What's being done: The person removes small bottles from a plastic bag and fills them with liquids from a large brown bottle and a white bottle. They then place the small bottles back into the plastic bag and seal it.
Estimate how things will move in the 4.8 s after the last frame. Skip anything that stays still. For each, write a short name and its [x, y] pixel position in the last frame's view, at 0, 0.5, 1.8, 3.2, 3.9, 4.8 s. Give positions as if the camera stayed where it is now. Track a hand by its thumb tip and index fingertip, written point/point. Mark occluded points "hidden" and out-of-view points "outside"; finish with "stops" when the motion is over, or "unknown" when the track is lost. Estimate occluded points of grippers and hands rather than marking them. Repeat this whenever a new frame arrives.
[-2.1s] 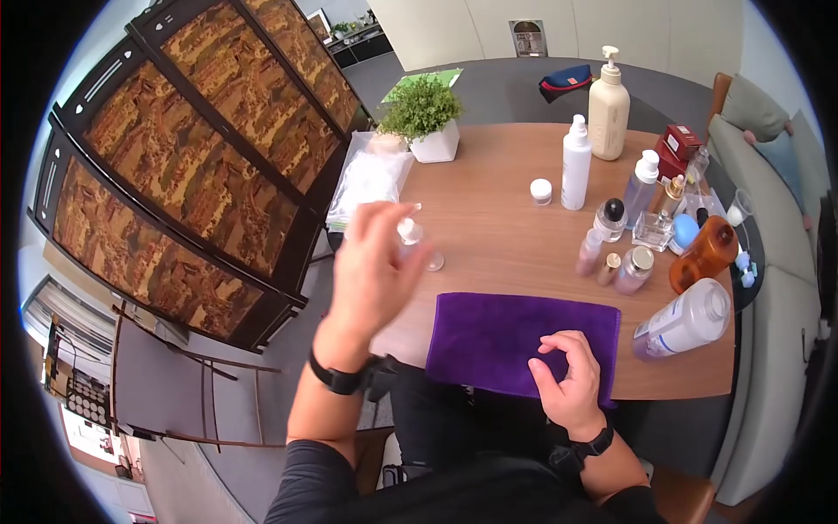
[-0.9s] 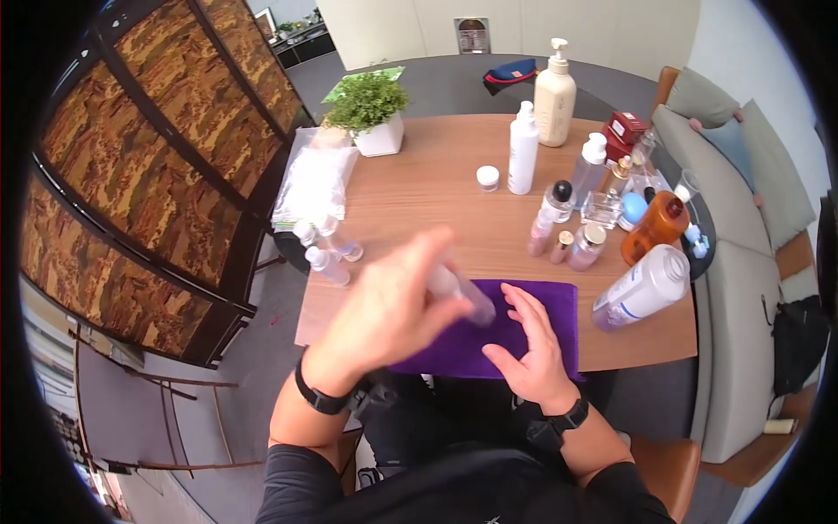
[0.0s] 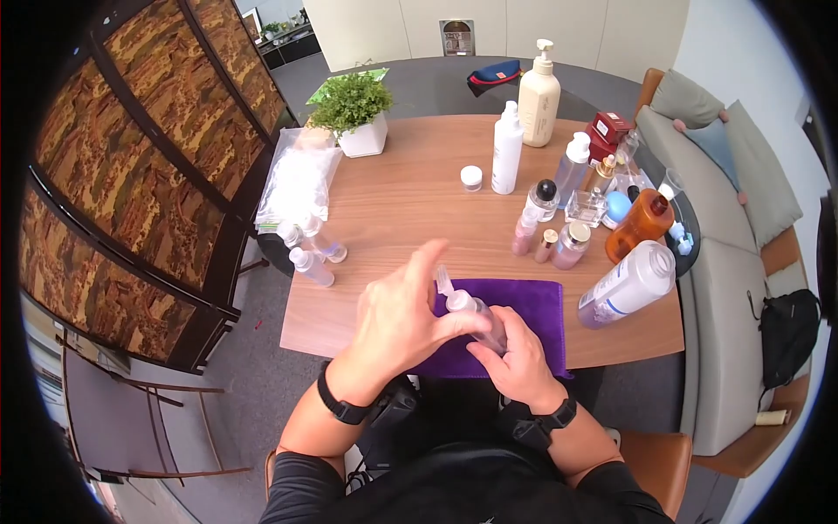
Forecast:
small clear pump bottle: [484, 326] [479, 328] [464, 311] stops
white pump head with tube: [454, 297] [438, 304] [427, 287] stops
large clear Dove bottle: [628, 286] [628, 286] [628, 286] [612, 301] [521, 300] [516, 301]
left hand: [473, 316]/[442, 260] [441, 311]/[441, 294] [477, 331]/[467, 292] [463, 339]/[454, 299] [460, 337]/[449, 302] [461, 338]/[449, 304]
right hand: [467, 346]/[485, 312] [468, 347]/[482, 314] [463, 346]/[487, 299] [575, 313]/[619, 258] [517, 322]/[501, 269] [518, 320]/[495, 267]

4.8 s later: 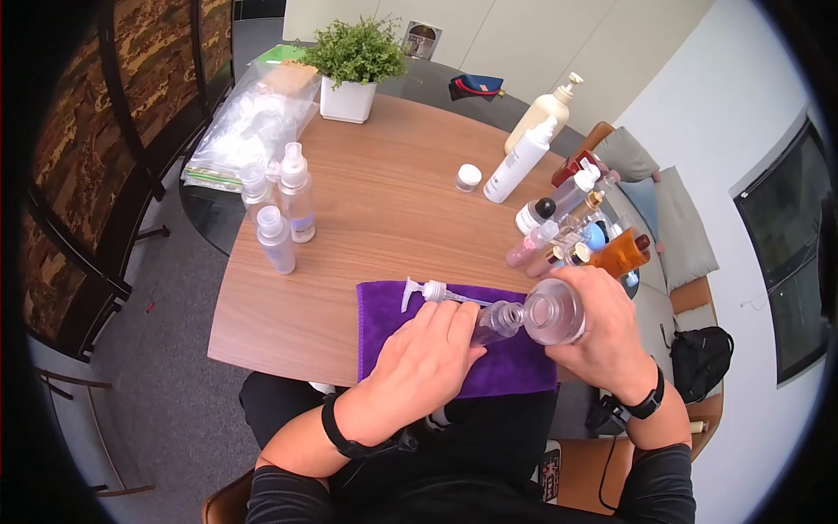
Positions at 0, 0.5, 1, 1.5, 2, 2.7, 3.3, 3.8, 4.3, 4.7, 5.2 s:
right hand: [549, 332]/[555, 275] [556, 336]/[552, 275] [562, 336]/[555, 276] stops

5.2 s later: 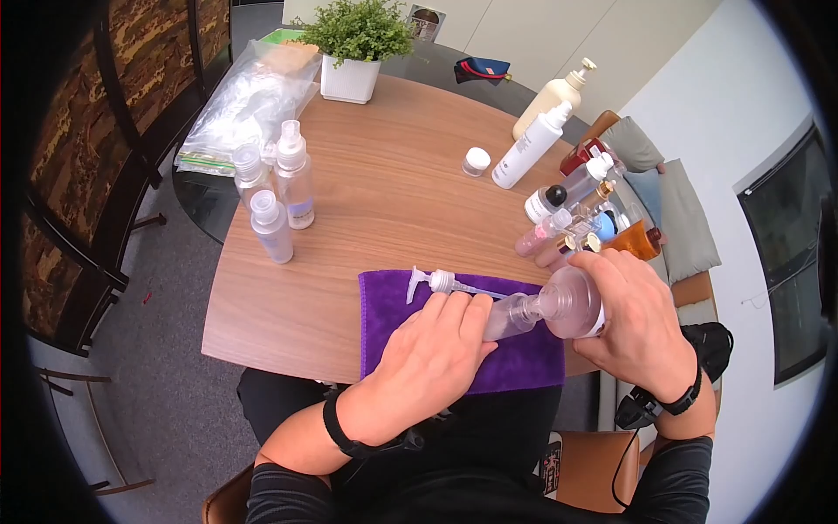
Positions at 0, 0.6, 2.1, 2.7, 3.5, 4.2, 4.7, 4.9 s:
small clear pump bottle: [507, 317] [506, 317] [476, 326] [521, 331] [525, 333] [524, 339] stops
white pump head with tube: [441, 280] [441, 280] [441, 280] [445, 282] [450, 332] [538, 336] [535, 344] [552, 340]
large clear Dove bottle: [572, 303] [572, 302] [636, 295] stops
left hand: [485, 347]/[489, 304] [484, 348]/[488, 303] [484, 348]/[482, 309] [467, 331]/[478, 282] [480, 359]/[524, 314] [551, 378]/[586, 316] [544, 371]/[559, 343] [547, 374]/[595, 321]
right hand: [581, 330]/[573, 264] [582, 331]/[572, 264] [626, 323]/[670, 312] [507, 354]/[516, 315] [513, 355]/[531, 311] [512, 359]/[533, 316] stops

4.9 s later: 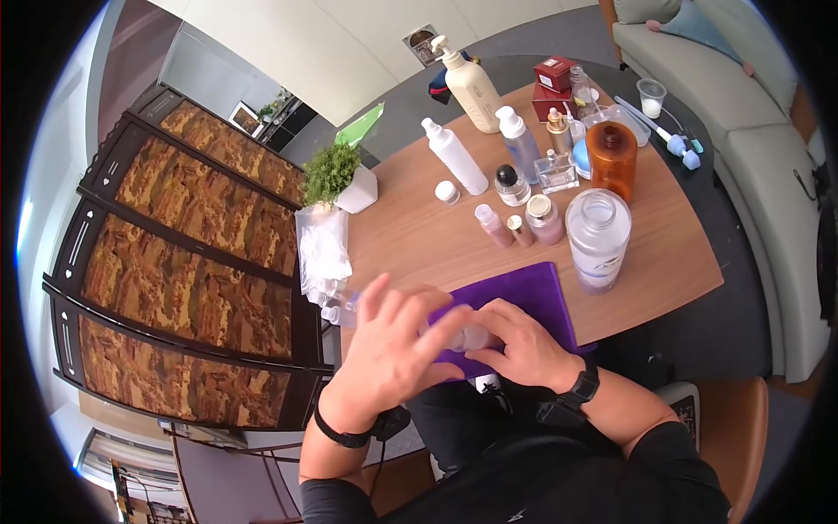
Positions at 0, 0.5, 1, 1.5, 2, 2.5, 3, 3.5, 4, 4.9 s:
small clear pump bottle: [474, 337] [481, 332] [481, 336] [485, 334] [478, 338] [445, 268] [473, 235] stops
white pump head with tube: [452, 338] [451, 325] [446, 333] [452, 326] [444, 328] [407, 249] [459, 210] stops
small frosted bottle: [342, 316] [342, 316] [342, 316] [342, 316] [342, 316] [342, 316] [342, 316] [342, 316] [428, 331] [488, 324]
small translucent cap: [327, 313] [327, 313] [327, 313] [327, 313] [327, 313] [327, 313] [327, 313] [327, 313] [413, 321] [433, 313]
left hand: [452, 364]/[462, 320] [477, 360]/[424, 278] [473, 353]/[419, 280] [464, 350]/[422, 280] [463, 349]/[430, 284] [430, 258]/[420, 235] [468, 231]/[449, 201] [334, 313]/[304, 302] [433, 341]/[406, 303] [438, 322]/[415, 296]
right hand: [474, 355]/[467, 319] [471, 355]/[470, 316] [470, 355]/[469, 318] [470, 356]/[470, 318] [470, 360]/[467, 323] [473, 336]/[498, 272] [474, 348]/[470, 323] [473, 355]/[466, 333] [462, 360]/[460, 305] [479, 342]/[479, 309]

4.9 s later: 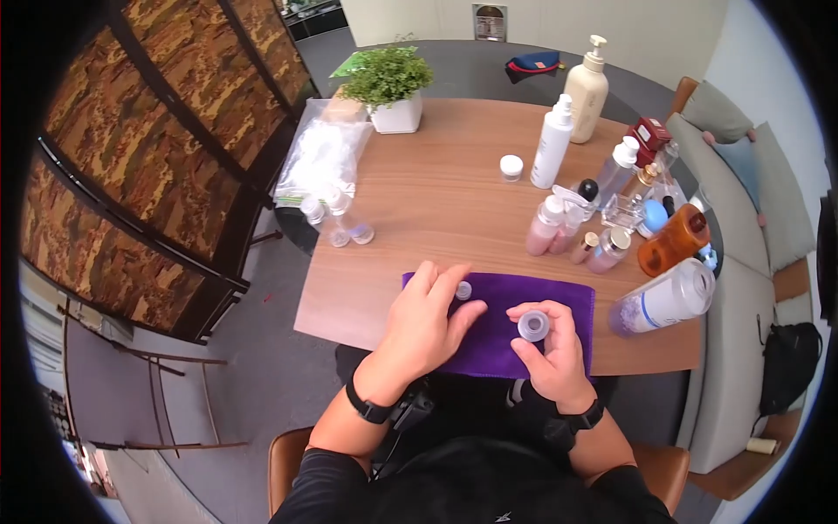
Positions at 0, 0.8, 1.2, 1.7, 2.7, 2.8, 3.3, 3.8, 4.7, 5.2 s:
large clear Dove bottle: [664, 299] [664, 299] [661, 300] [608, 322] [562, 319] stops
small frosted bottle: [533, 327] [501, 317] [505, 319] [506, 321] stops
left hand: [473, 305]/[463, 266] [500, 339]/[497, 301] [497, 335]/[494, 300] [495, 337]/[491, 307] stops
right hand: [512, 343]/[529, 309] [678, 336]/[726, 317] [649, 293]/[693, 261] [567, 345]/[601, 283] [555, 343]/[546, 289] [558, 340]/[547, 288] [560, 341]/[543, 285] [564, 345]/[545, 284] stops

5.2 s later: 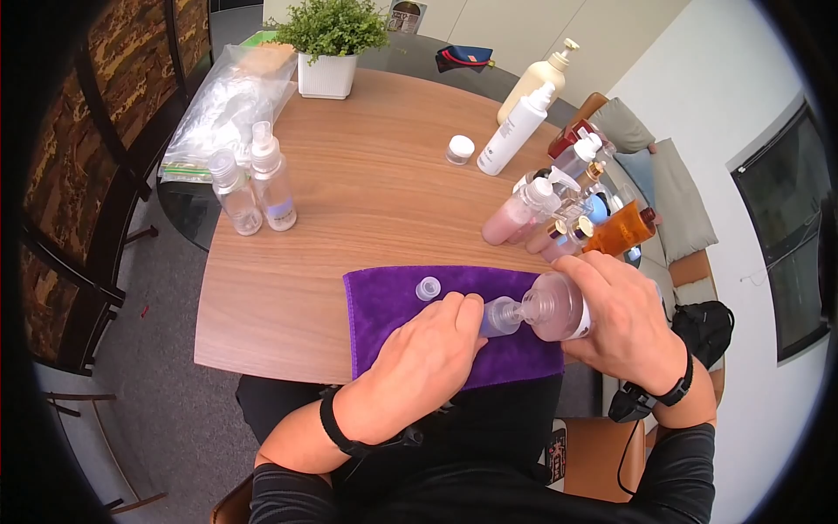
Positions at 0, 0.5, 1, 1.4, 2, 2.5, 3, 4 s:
large clear Dove bottle: [558, 307] [557, 306] [558, 307] [557, 306] [558, 305] [557, 307] [627, 274] [632, 272]
small frosted bottle: [496, 317] [496, 317] [496, 317] [495, 317] [496, 317] [495, 318] [491, 318] [473, 319]
left hand: [477, 342]/[475, 313] [477, 342]/[475, 313] [477, 341]/[475, 314] [478, 340]/[475, 315] [479, 339]/[475, 314] [478, 340]/[475, 310] [477, 341]/[481, 300] [475, 343]/[478, 285]
right hand: [567, 334]/[560, 268] [570, 337]/[559, 266] [568, 334]/[558, 265] [568, 331]/[560, 267] [570, 336]/[558, 264] [564, 334]/[558, 272] [592, 295]/[624, 238] [558, 352]/[602, 298]

